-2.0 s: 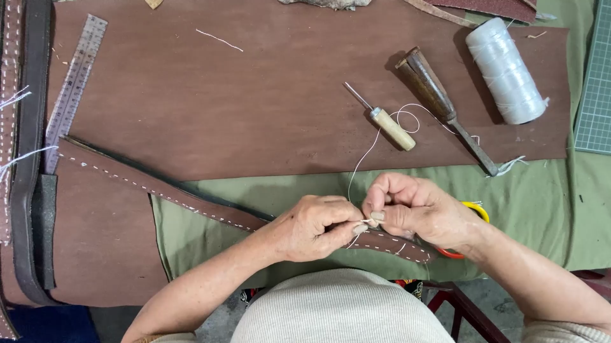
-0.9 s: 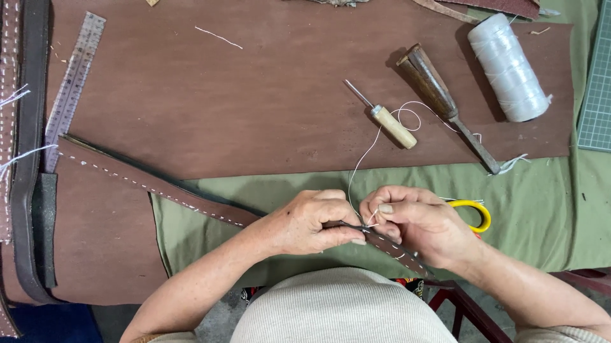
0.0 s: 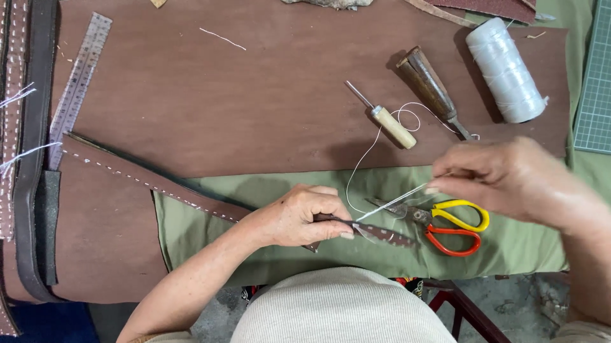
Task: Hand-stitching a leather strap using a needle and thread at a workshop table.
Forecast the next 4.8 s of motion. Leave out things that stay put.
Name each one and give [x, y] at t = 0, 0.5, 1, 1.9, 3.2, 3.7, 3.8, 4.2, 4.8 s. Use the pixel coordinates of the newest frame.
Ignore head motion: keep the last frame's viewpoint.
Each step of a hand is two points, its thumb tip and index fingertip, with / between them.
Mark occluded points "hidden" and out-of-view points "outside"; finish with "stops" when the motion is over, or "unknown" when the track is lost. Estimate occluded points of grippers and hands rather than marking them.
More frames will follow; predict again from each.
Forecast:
long white stitching thread: [391, 203] [412, 172] [428, 149] [373, 208] hidden hidden hidden [445, 200] [382, 160]
left hand: [349, 234]/[346, 231] [336, 237]/[334, 236] [349, 224]/[345, 223] [350, 217]/[349, 212] [344, 213]/[345, 214] [332, 209]/[333, 208] [336, 212]/[337, 210] [351, 226]/[349, 223] [358, 224]/[354, 224]

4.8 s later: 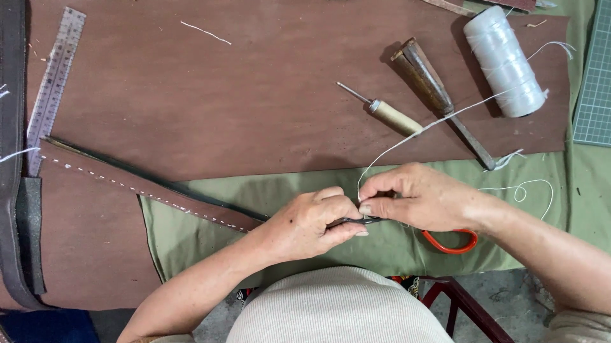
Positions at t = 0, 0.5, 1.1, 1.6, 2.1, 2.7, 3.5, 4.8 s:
awl with pale wooden handle: [387, 113] [387, 113] [387, 113] [387, 113] [387, 113] [387, 113] [387, 113] [375, 229]
long white stitching thread: [382, 155] [346, 167] [249, 114] [252, 104] stops
left hand: [358, 224]/[354, 224] [362, 232]/[356, 228] [358, 222]/[350, 219] [359, 218]/[354, 213] [349, 207]/[346, 216] [349, 199]/[350, 212] [342, 206]/[347, 207] [334, 189]/[334, 196]
right hand: [362, 205]/[363, 215] [329, 131]/[326, 140] [221, 62]/[239, 48] [374, 210]/[360, 205] [379, 201]/[369, 205] [384, 204]/[371, 205] [379, 159]/[371, 155] [377, 234]/[356, 217]

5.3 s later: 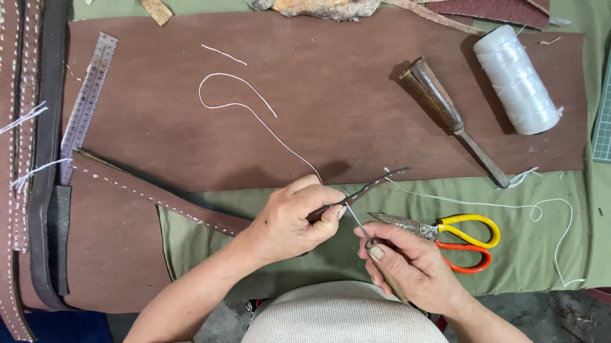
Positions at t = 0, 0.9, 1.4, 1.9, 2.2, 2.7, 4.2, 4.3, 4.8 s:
brown leather strap with white stitching: [234, 225] [274, 172] [272, 176] [271, 172] [273, 170] [261, 167] [265, 170] stops
awl with pale wooden handle: [373, 247] [359, 193] [360, 207] [365, 217] hidden hidden hidden hidden hidden
left hand: [339, 207]/[341, 203] [328, 182]/[340, 182] [343, 200]/[351, 197] [346, 207]/[350, 217] [348, 208]/[343, 222] [347, 215]/[328, 238] [353, 214]/[333, 218] [354, 213]/[333, 218] [355, 204]/[340, 211]
right hand: [377, 250]/[355, 232] [383, 178]/[358, 188] [367, 174]/[359, 188] [370, 186]/[364, 205] [374, 193]/[380, 223] [370, 203]/[386, 231] [373, 195]/[385, 226] [373, 194]/[382, 225] [382, 190]/[382, 214]

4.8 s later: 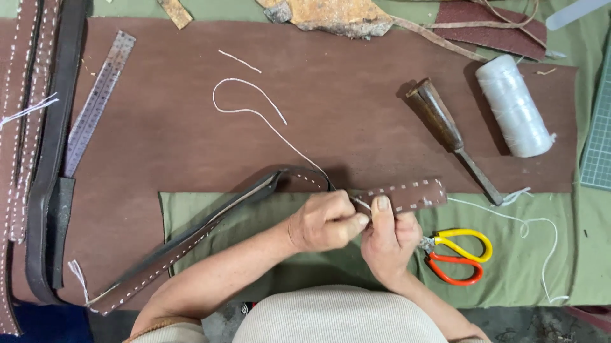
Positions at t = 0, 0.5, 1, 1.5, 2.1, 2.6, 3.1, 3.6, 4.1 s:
brown leather strap with white stitching: [277, 178] [273, 181] [278, 183] [272, 189] [268, 188] [268, 192] [273, 191] stops
awl with pale wooden handle: hidden hidden hidden [354, 234] [351, 260] [349, 253] [357, 256] [352, 243] [351, 240]
long white stitching thread: [269, 124] [269, 124] [269, 124] [269, 124] [269, 124] [269, 124] [277, 138] [301, 152] [276, 164]
left hand: [360, 217]/[345, 223] [355, 215]/[359, 218] [357, 214]/[362, 219] [346, 216]/[353, 214] [336, 217]/[339, 213] [340, 228]/[342, 226] [344, 245]/[355, 245] [342, 231]/[342, 233] [343, 221]/[344, 223]
right hand: [386, 204]/[384, 228] [380, 201]/[371, 212] [386, 208]/[375, 215] [360, 241]/[367, 255] [355, 249]/[342, 242] [366, 258]/[360, 251] [323, 211]/[355, 223] [333, 175]/[336, 199] [320, 193]/[331, 213]

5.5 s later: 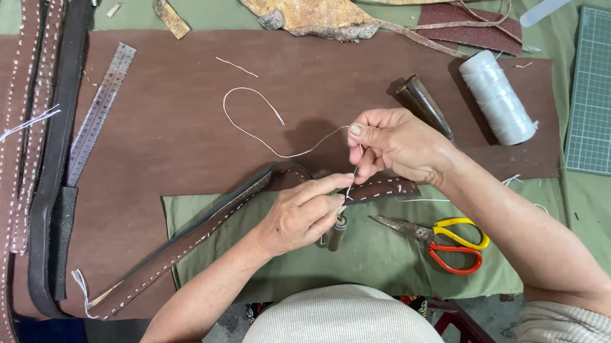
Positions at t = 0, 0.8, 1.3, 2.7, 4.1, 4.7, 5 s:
awl with pale wooden handle: [337, 232] [333, 223] [335, 227] [327, 223] hidden hidden hidden
long white stitching thread: [310, 151] [329, 119] [340, 127] [318, 160] [448, 198] [345, 191] [338, 197]
left hand: [338, 203]/[344, 204] [329, 205]/[329, 205] [334, 209]/[333, 211] [324, 197]/[319, 197] [323, 194]/[321, 200] [328, 189]/[329, 195] [333, 193]/[332, 199]
right hand: [350, 129]/[349, 144] [377, 128]/[371, 142] [401, 113]/[392, 127] [370, 207]/[371, 208] [392, 217]/[397, 188] [360, 198]/[350, 192] [354, 193]/[332, 191]

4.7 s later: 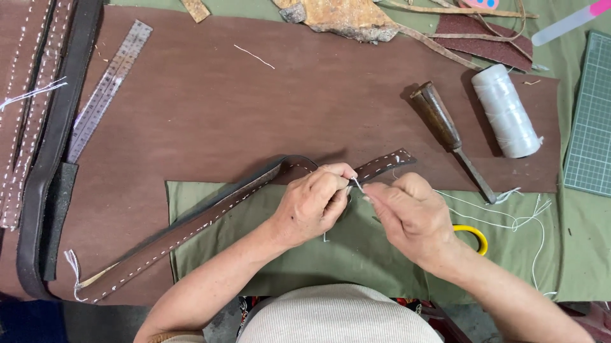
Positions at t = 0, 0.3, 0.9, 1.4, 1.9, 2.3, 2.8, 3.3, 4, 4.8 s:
brown leather strap with white stitching: [279, 169] [278, 170] [277, 167] [279, 165] [276, 171] [275, 173] [274, 173] [274, 176] [273, 183] [274, 183]
awl with pale wooden handle: hidden hidden hidden hidden [342, 212] [349, 197] [362, 207] [371, 211] [373, 214] [379, 227]
long white stitching thread: [361, 188] [358, 192] [361, 177] [391, 180] [400, 117] [414, 105] stops
left hand: [344, 185]/[345, 190] [348, 189]/[347, 194] [357, 193]/[358, 194] [355, 196]/[356, 194] [336, 182]/[336, 187] [338, 172]/[337, 172] [339, 175]/[339, 171] [345, 184]/[346, 181] [341, 183]/[342, 180] [348, 178]/[355, 171]
right hand: [374, 196]/[365, 189] [372, 189]/[350, 186] [360, 164]/[362, 168] [362, 159]/[358, 161] [523, 20]/[520, 6] [356, 204]/[353, 194] [373, 202]/[350, 218] [374, 220]/[367, 212] [374, 220]/[371, 220] [382, 224]/[368, 224]

